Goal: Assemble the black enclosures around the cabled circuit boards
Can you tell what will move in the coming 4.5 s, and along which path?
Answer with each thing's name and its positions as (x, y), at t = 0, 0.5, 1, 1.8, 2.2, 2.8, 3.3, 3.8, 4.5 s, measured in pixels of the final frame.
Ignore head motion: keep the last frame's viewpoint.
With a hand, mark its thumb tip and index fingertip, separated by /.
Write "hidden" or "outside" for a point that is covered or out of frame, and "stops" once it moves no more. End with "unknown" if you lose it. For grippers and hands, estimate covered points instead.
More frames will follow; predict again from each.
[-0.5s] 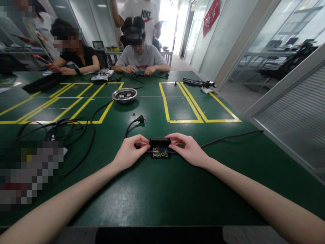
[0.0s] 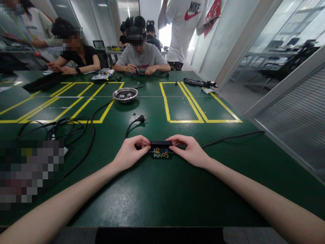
black enclosure top cover: (161, 144) (162, 145) (162, 149) (163, 153) (163, 154) (164, 156) (166, 158) (173, 157) (164, 159)
black enclosure bottom shell: (161, 158) (161, 158) (162, 158) (163, 158) (163, 159) (164, 160) (166, 162) (173, 161) (164, 164)
left hand: (151, 147)/(150, 147) (154, 159)/(154, 142) (154, 160)/(156, 148) (158, 160)/(157, 152) (156, 158)/(159, 150) (162, 162)/(161, 151) (164, 164)/(163, 153) (159, 160)/(167, 155) (161, 161)/(159, 155)
right hand: (170, 147)/(165, 143) (171, 149)/(165, 146) (171, 156)/(167, 151) (172, 158)/(160, 150) (169, 157)/(161, 151) (164, 161)/(162, 153) (165, 164)/(163, 155) (166, 167)/(159, 154) (163, 170)/(158, 155)

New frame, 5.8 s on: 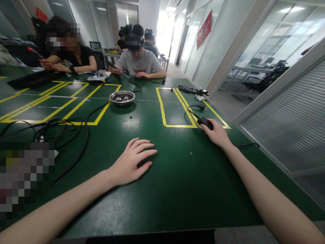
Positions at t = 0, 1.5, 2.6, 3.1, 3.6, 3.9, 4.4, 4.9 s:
green circuit board with black power cable: hidden (212, 128) (215, 127) (215, 126) (164, 175) (164, 172) (163, 168) (158, 161)
black enclosure top cover: (206, 123) (216, 122) (214, 126) (215, 125) (154, 166) (157, 160) (157, 152) (155, 149)
black enclosure bottom shell: (206, 127) (212, 131) (211, 130) (209, 127) (162, 188) (164, 186) (165, 182) (160, 174)
left hand: (150, 161)/(157, 154) (150, 163)/(157, 155) (149, 164)/(157, 159) (150, 165)/(157, 160) (155, 176)/(156, 162) (153, 173)/(152, 172) (152, 169)/(152, 169) (150, 162)/(150, 159)
right hand: (201, 125)/(203, 122) (219, 122)/(220, 121) (215, 122)/(216, 124) (206, 127)/(211, 126) (161, 192)/(154, 170) (163, 181)/(157, 168) (162, 180)/(154, 153) (157, 164)/(155, 151)

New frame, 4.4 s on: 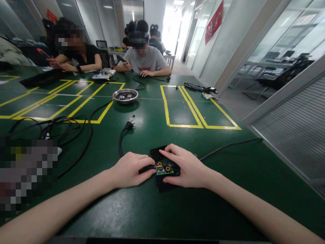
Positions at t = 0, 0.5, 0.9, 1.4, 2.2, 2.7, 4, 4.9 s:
green circuit board with black power cable: (165, 169) (160, 161) (160, 159) (160, 158) (159, 155) (162, 169) (160, 161) (161, 164)
black enclosure top cover: (159, 152) (158, 149) (158, 146) (158, 145) (159, 144) (159, 144) (159, 144) (161, 152)
black enclosure bottom shell: (167, 184) (161, 176) (162, 172) (162, 172) (162, 172) (162, 172) (160, 166) (162, 169)
left hand: (154, 170)/(154, 169) (152, 162)/(152, 159) (151, 160)/(151, 157) (151, 159)/(152, 155) (149, 156)/(151, 155) (147, 169)/(145, 172) (148, 162)/(149, 165) (151, 168)/(150, 159)
right hand: (164, 181)/(156, 153) (159, 165)/(157, 151) (166, 166)/(159, 151) (163, 163)/(159, 149) (173, 154)/(172, 155) (176, 166)/(176, 168) (171, 156)/(174, 162) (172, 155)/(163, 149)

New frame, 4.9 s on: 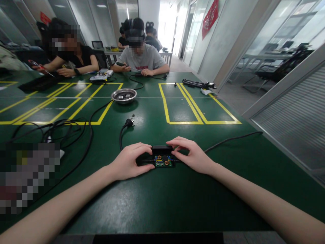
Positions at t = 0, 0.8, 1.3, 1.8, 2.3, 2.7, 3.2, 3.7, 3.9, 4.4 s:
black enclosure top cover: (162, 150) (164, 153) (163, 158) (164, 160) (165, 161) (165, 162) (165, 162) (164, 163) (164, 164) (168, 167)
black enclosure bottom shell: (163, 166) (163, 166) (163, 165) (164, 166) (165, 167) (165, 167) (165, 167) (164, 167) (164, 169) (168, 172)
left hand: (153, 166)/(152, 157) (152, 166)/(152, 160) (153, 168)/(152, 162) (154, 168)/(155, 163) (159, 171)/(160, 158) (158, 166)/(161, 158) (163, 169)/(161, 158) (162, 168)/(157, 161) (165, 172)/(162, 159) (164, 170)/(161, 163)
right hand: (173, 152)/(164, 146) (172, 156)/(167, 153) (173, 167)/(166, 160) (173, 170)/(166, 162) (169, 165)/(159, 157) (166, 168)/(160, 159) (163, 169)/(163, 159) (163, 171)/(166, 163) (163, 171)/(167, 164) (165, 175)/(165, 165)

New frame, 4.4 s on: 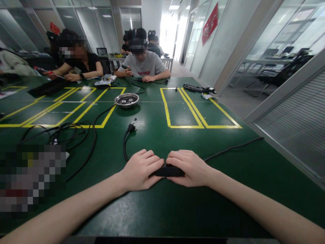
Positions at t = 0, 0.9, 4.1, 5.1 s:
black enclosure top cover: (169, 171) (208, 117) (218, 126) (213, 127)
black enclosure bottom shell: (169, 175) (209, 120) (208, 129) (208, 129)
left hand: (165, 173)/(163, 166) (156, 170)/(166, 158) (154, 171)/(160, 166) (154, 170)/(160, 167)
right hand: (166, 178)/(167, 168) (211, 117)/(219, 120) (213, 129)/(218, 125) unknown

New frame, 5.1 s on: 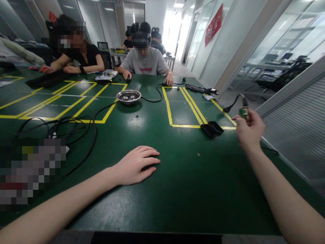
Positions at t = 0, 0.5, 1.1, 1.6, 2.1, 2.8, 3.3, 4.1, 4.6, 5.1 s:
green circuit board with black power cable: hidden (219, 127) (174, 167) (169, 161) (167, 163) (161, 154) (162, 153) (163, 151) (163, 163) (162, 159)
black enclosure top cover: (216, 127) (212, 126) (187, 140) (165, 152) (165, 152) (159, 142) (160, 142) (162, 141) stops
black enclosure bottom shell: (208, 131) (207, 131) (170, 185) (170, 185) (168, 185) (164, 165) (164, 163) stops
left hand: (155, 168)/(161, 165) (155, 168)/(161, 165) (163, 180)/(167, 162) (158, 163)/(163, 160) (155, 166)/(160, 166) (152, 154)/(155, 152) (153, 155)/(155, 152) (153, 150)/(153, 149) (150, 162)/(150, 163) (149, 158)/(150, 158)

